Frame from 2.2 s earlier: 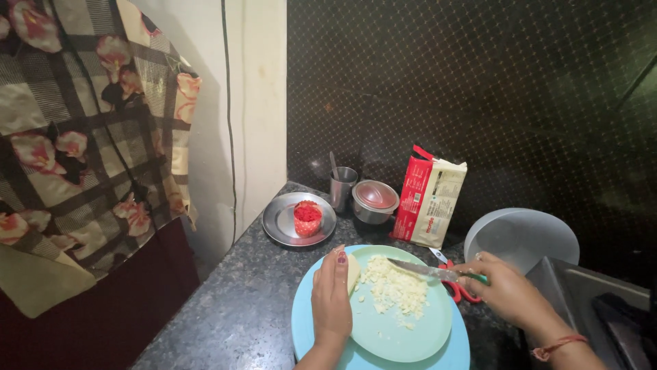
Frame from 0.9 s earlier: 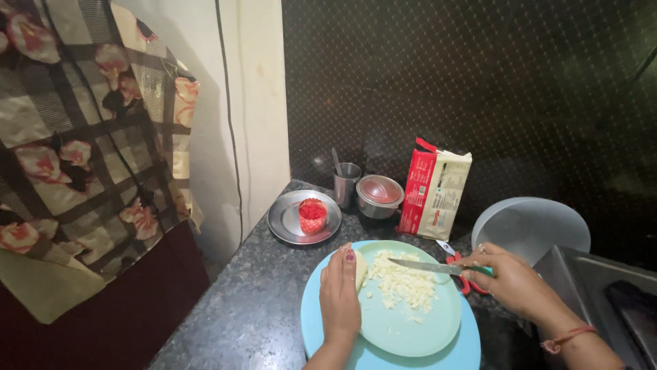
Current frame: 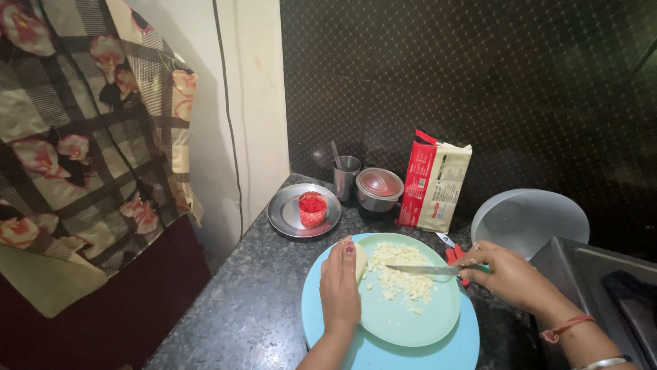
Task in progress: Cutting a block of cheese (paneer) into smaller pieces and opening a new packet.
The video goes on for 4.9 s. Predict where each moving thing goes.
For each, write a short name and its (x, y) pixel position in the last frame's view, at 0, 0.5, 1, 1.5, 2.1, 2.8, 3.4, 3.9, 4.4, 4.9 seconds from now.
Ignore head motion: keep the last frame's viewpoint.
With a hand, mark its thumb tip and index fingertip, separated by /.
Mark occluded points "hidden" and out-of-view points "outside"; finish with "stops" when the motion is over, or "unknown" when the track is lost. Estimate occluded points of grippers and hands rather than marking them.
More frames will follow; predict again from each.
green-handled knife: (449, 270) (455, 261) (454, 260) (454, 261) (452, 267) (459, 256) (457, 254) (449, 248) (437, 252) (441, 251)
left hand: (347, 248)/(350, 239) (347, 249)/(351, 240) (348, 250)/(350, 240) (347, 248)/(351, 241) (348, 249)/(350, 241) (348, 249)/(351, 241) (349, 250)/(352, 241) (372, 264)/(351, 239) (356, 269)/(349, 238) (357, 258)/(358, 228)
right hand: (461, 273)/(459, 269) (465, 265)/(463, 259) (461, 264)/(459, 257) (459, 264)/(458, 260) (461, 271)/(456, 266) (462, 262)/(457, 252) (460, 260)/(453, 251) (457, 253)/(455, 246) (440, 260)/(437, 260) (438, 255)/(440, 261)

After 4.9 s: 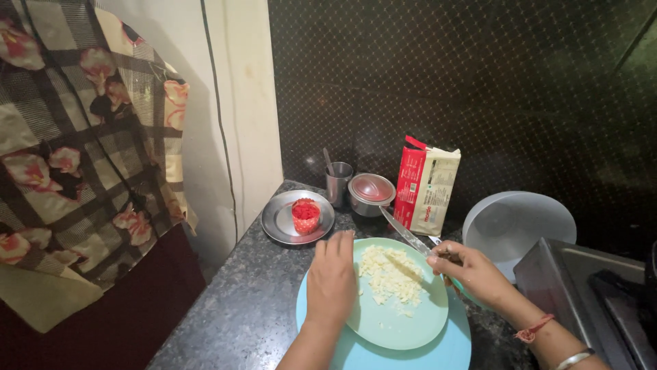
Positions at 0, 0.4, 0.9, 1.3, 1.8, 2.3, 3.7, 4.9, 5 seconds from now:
green-handled knife: (430, 255) (427, 257) (420, 255) (420, 248) (425, 248) (427, 254) (417, 257) (404, 254) (409, 253)
block of pale cheese: (359, 267) (369, 270) (387, 264) (381, 255) (381, 258) (386, 256) (394, 257) (389, 255) (384, 253)
left hand: (347, 264)/(348, 234) (378, 259)/(361, 241) (390, 254)/(391, 246) (394, 251)/(381, 245) (367, 242)/(375, 242) (377, 236)/(381, 250) (381, 246)/(376, 242) (372, 232)/(362, 227) (363, 227)/(353, 224)
right hand: (427, 259)/(430, 265) (425, 263)/(417, 252) (405, 260)/(400, 240) (399, 257)/(404, 230) (411, 251)/(412, 236) (397, 263)/(410, 219) (395, 254)/(409, 230) (397, 266)/(395, 234) (408, 258)/(398, 231)

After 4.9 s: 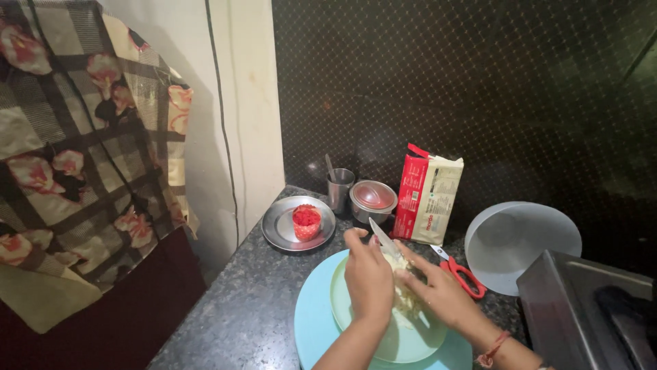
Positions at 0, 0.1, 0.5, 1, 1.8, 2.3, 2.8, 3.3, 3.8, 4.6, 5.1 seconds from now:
green-handled knife: (406, 262) (410, 261) (419, 263) (421, 262) (415, 263) (416, 261) (419, 259) (412, 262) (409, 264) (417, 258) (421, 261)
block of pale cheese: (390, 263) (386, 261) (377, 258) (378, 259) (393, 267) (397, 267) (404, 265) (397, 266) (384, 262) (377, 263) (373, 266)
left hand: (374, 239)/(364, 234) (365, 234)/(354, 230) (358, 239)/(350, 231) (362, 242)/(354, 234) (377, 254)/(371, 256) (380, 263)/(384, 257) (394, 256)/(402, 257) (383, 255)/(393, 249) (367, 243)/(368, 245) (370, 251)/(370, 251) (356, 248)/(357, 246)
right hand: (399, 274)/(397, 242) (410, 266)/(400, 239) (421, 271)/(406, 235) (417, 260)/(416, 264) (397, 266)/(405, 228) (399, 264)/(414, 229) (401, 255)/(413, 234) (400, 263)/(401, 240) (399, 274)/(396, 234) (411, 276)/(400, 230) (407, 257)/(416, 260)

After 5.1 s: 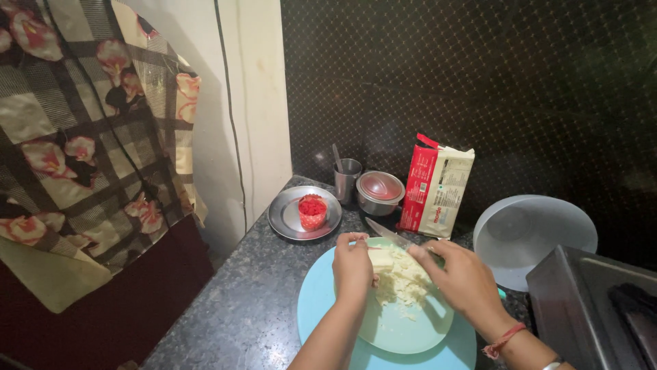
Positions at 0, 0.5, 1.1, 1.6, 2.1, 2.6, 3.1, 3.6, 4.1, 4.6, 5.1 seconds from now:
green-handled knife: (427, 255) (416, 256) (418, 253) (414, 253) (417, 258) (418, 254) (414, 258) (418, 252) (417, 255) (413, 243) (416, 255)
block of pale cheese: (379, 259) (387, 256) (401, 259) (402, 256) (379, 250) (379, 254) (391, 259) (398, 259) (402, 260) (406, 250) (372, 247)
left hand: (361, 241)/(363, 238) (374, 237)/(373, 244) (393, 242)/(400, 254) (391, 229)/(400, 247) (359, 226)/(375, 240) (366, 239)/(369, 237) (375, 234)/(393, 250) (386, 240)/(399, 251) (394, 243)/(400, 254) (395, 223)/(403, 240) (355, 220)/(362, 232)
right hand: (413, 251)/(422, 254) (410, 258)/(402, 234) (400, 253)/(412, 223) (405, 254)/(401, 234) (405, 268)/(408, 229) (411, 253)/(410, 244) (397, 262)/(404, 222) (399, 258)/(417, 217) (404, 251)/(410, 226) (413, 245)/(401, 228) (414, 257)/(403, 237)

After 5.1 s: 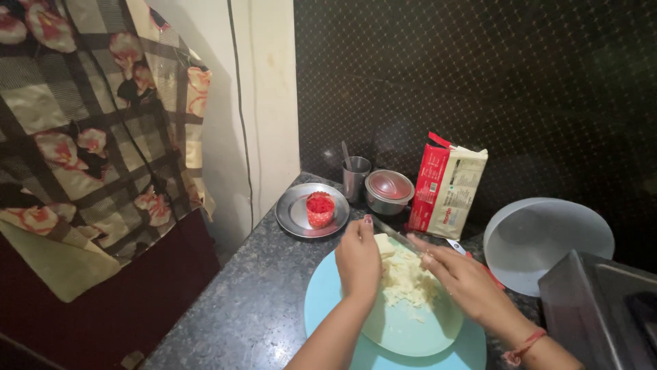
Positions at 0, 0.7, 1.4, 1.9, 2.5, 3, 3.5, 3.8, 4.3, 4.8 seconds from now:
green-handled knife: (427, 257) (438, 266) (431, 255) (426, 286) (417, 263) (428, 265) (436, 259) (423, 249) (410, 249) (405, 253)
block of pale cheese: (382, 247) (368, 254) (383, 247) (346, 232) (346, 235) (353, 235) (355, 237) (374, 245) (392, 256) (393, 257)
left hand: (366, 219)/(372, 232) (349, 225)/(360, 234) (394, 235)/(397, 246) (331, 217)/(348, 229) (332, 215)/(351, 229) (339, 217)/(357, 229) (339, 220)/(359, 232) (365, 224)/(380, 242) (390, 234)/(397, 248) (394, 242)/(398, 249)
right hand: (425, 259)/(414, 237) (428, 274)/(434, 255) (432, 252)/(424, 253) (403, 297)/(413, 262) (405, 274)/(404, 264) (417, 277)/(416, 275) (424, 269)/(424, 256) (413, 258)/(406, 235) (395, 254)/(398, 218) (392, 256)/(396, 228)

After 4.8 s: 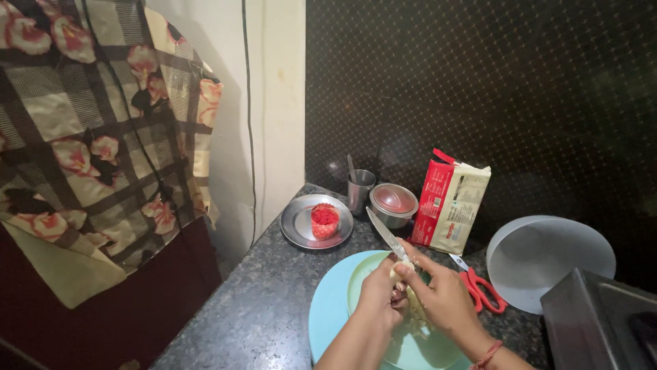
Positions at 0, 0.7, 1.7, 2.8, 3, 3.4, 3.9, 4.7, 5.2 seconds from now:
green-handled knife: (412, 266) (412, 262) (418, 284) (429, 291) (429, 294) (432, 302) stops
block of pale cheese: (399, 270) (401, 266) (364, 253) (373, 252) (380, 252) (400, 253) (402, 250) (415, 253) (479, 214)
left hand: (399, 255)/(404, 262) (394, 255)/(401, 264) (358, 240)/(362, 243) (354, 237)/(374, 244) (363, 239)/(379, 245) (387, 238)/(399, 248) (386, 243)/(400, 238) (395, 244)/(409, 240) (429, 203)/(433, 196)
right hand: (399, 269)/(403, 241) (400, 265)/(398, 244) (410, 300)/(401, 262) (428, 285)/(425, 280) (432, 267)/(426, 269) (437, 261)/(427, 256) (433, 265)/(432, 268) (431, 258)/(435, 241) (487, 217)/(476, 212)

